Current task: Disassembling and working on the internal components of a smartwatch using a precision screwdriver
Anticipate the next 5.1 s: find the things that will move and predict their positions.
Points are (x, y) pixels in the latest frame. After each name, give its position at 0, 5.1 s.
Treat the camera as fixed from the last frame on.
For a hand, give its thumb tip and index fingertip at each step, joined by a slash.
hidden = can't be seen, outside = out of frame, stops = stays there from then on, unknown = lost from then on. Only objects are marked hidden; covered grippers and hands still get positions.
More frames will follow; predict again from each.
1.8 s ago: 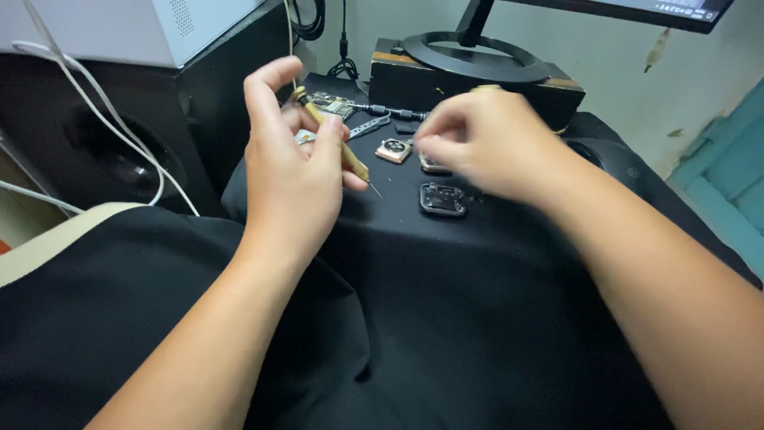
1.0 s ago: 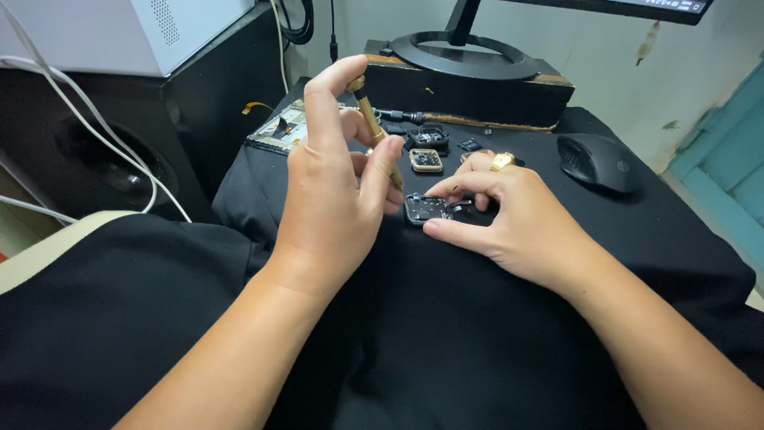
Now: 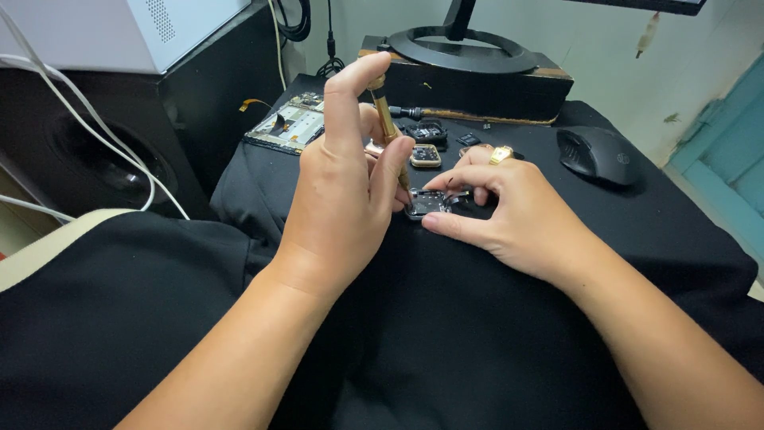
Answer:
left hand: (407, 142)/(382, 61) outside

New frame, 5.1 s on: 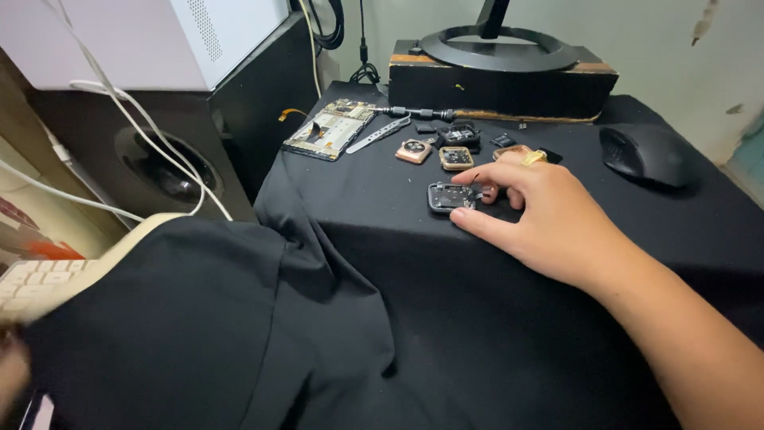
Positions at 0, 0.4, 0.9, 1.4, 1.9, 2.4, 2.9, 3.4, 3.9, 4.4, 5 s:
gold precision screwdriver: hidden (344, 24) (362, 138) (383, 147) (392, 155) (393, 156) (381, 148) (380, 149) (381, 150) stops
black computer mouse: (646, 155) (636, 148) (629, 142) (623, 145) (616, 147) (613, 148) (617, 148) (621, 146) stops
left hand: (66, 280)/(73, 261) (365, 37)/(378, 104) (353, 86)/(394, 138) (378, 95)/(407, 146) (390, 102)/(409, 150) (392, 104)/(412, 151) (375, 94)/(401, 138) (387, 103)/(403, 146) stops
right hand: (458, 217)/(451, 188) (540, 157)/(539, 154) (612, 148)/(617, 120) (618, 151)/(615, 124) (607, 153)/(600, 122) (603, 152)/(595, 122) (606, 152)/(602, 122) (615, 156)/(608, 125) (621, 156)/(604, 125) stops

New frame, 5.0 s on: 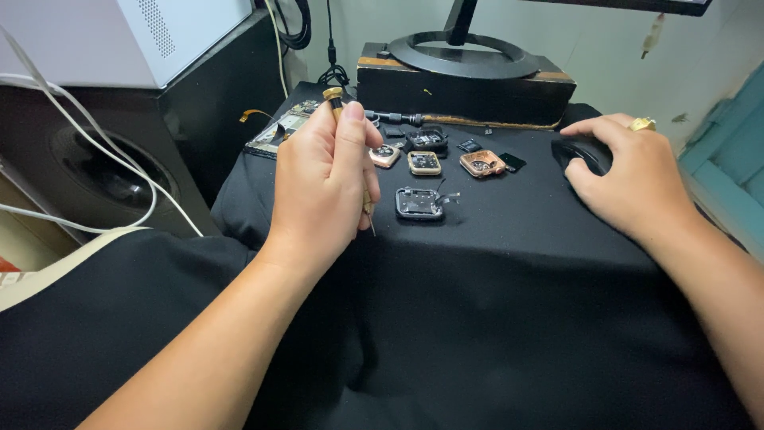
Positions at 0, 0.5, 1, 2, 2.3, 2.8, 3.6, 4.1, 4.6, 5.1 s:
gold precision screwdriver: (352, 159) (353, 156) (337, 124) (362, 129) (363, 130) (365, 130) (367, 132) stops
left hand: (354, 106)/(375, 149) (350, 105)/(373, 143) (350, 104)/(356, 116) (383, 127)/(374, 157) (383, 131)/(375, 156) (384, 134)/(375, 159) (387, 139)/(376, 164) (389, 141)/(382, 161) stops

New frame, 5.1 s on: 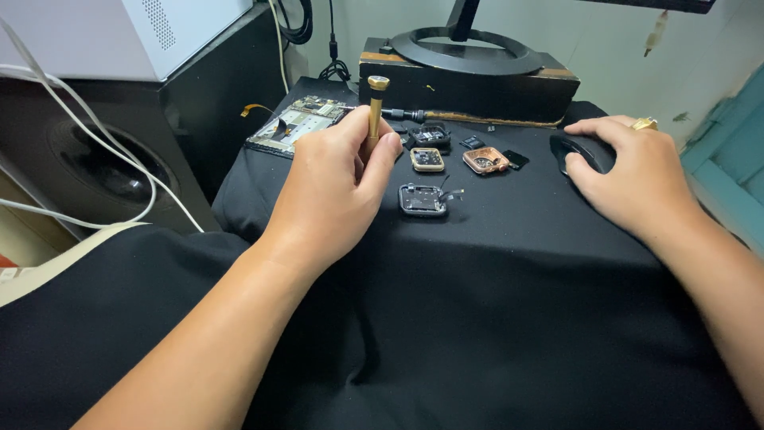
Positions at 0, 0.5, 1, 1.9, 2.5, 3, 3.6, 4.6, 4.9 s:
gold precision screwdriver: (374, 129) (368, 124) (334, 107) (387, 131) (404, 132) (406, 133) stops
black computer mouse: (584, 153) (593, 151) (606, 160) stops
left hand: (396, 138)/(383, 162) (389, 130)/(380, 153) (362, 118)/(365, 101) (409, 155)/(379, 57) (416, 158)/(407, 59) (417, 148)/(411, 57) (413, 145)/(408, 57) (422, 151)/(414, 53) (422, 154)/(417, 55)
right hand: (576, 157)/(568, 131) (578, 147)/(583, 124) (438, 197)/(438, 178) (429, 218)/(431, 194) (431, 218)/(434, 197) (432, 217)/(434, 195) (433, 217)/(434, 197) (433, 218)/(433, 196) (432, 218)/(424, 192)

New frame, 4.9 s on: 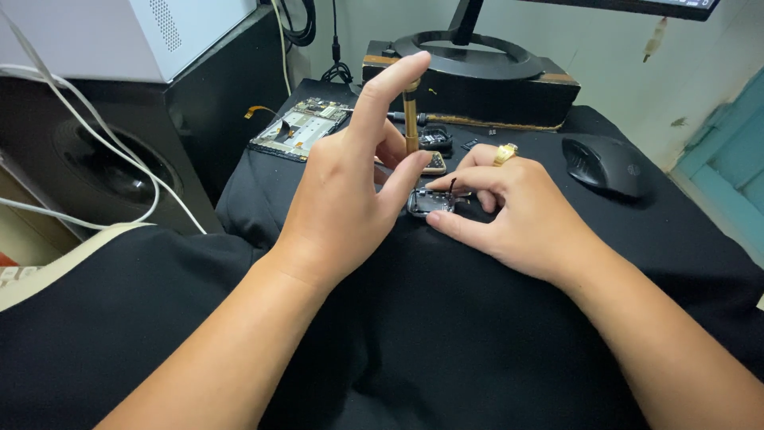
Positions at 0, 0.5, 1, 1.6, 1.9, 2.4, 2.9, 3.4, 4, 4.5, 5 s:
gold precision screwdriver: (412, 137) (410, 136) (409, 132) (407, 132) (405, 132) (400, 132) (338, 101) (325, 101) (398, 136) (419, 137) (420, 138)
left hand: (422, 158)/(418, 60) (418, 157)/(415, 62) (414, 155)/(412, 55) (414, 157)/(408, 57) (415, 159)/(408, 56) (411, 164)/(396, 55) (363, 130)/(338, 66) (346, 119)/(337, 96) (414, 158)/(392, 63) (422, 160)/(428, 59) (428, 163)/(431, 60)
right hand: (432, 220)/(424, 195) (432, 221)/(431, 207) (432, 220)/(432, 209) (432, 221)/(432, 209) (432, 221)/(434, 210) (432, 222)/(432, 209) (435, 222)/(432, 202) (433, 225)/(434, 192) (433, 227)/(439, 193) stops

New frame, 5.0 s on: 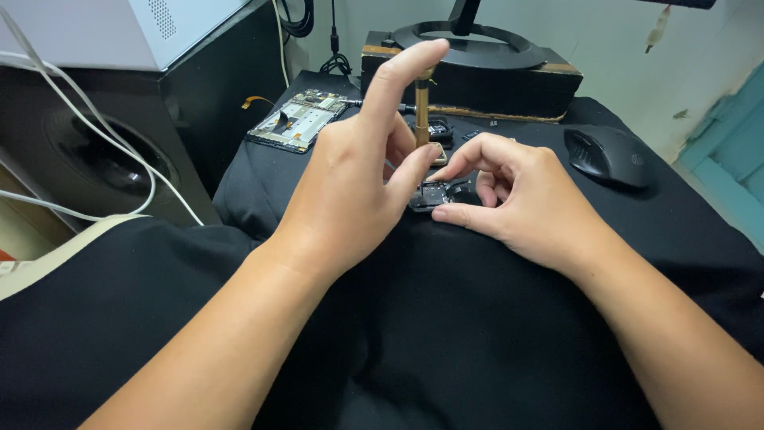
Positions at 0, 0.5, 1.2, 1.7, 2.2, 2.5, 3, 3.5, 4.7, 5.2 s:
black computer mouse: (609, 158) (609, 158) (609, 158) (585, 147) (599, 152) stops
left hand: (430, 151)/(434, 44) (421, 151)/(423, 39) (426, 155)/(435, 43) (425, 153)/(428, 43) (428, 154)/(439, 44) (422, 153)/(435, 44) (425, 145)/(425, 41) (427, 145)/(425, 43) (424, 143)/(419, 37) (419, 145)/(413, 37)
right hand: (436, 215)/(444, 184) (436, 215)/(444, 183) (566, 142)/(593, 110) (575, 154)/(574, 123) (552, 132)/(548, 119) (431, 202)/(423, 177) (432, 213)/(427, 177) (431, 213)/(431, 191) (430, 210)/(422, 191) (430, 210)/(422, 191)

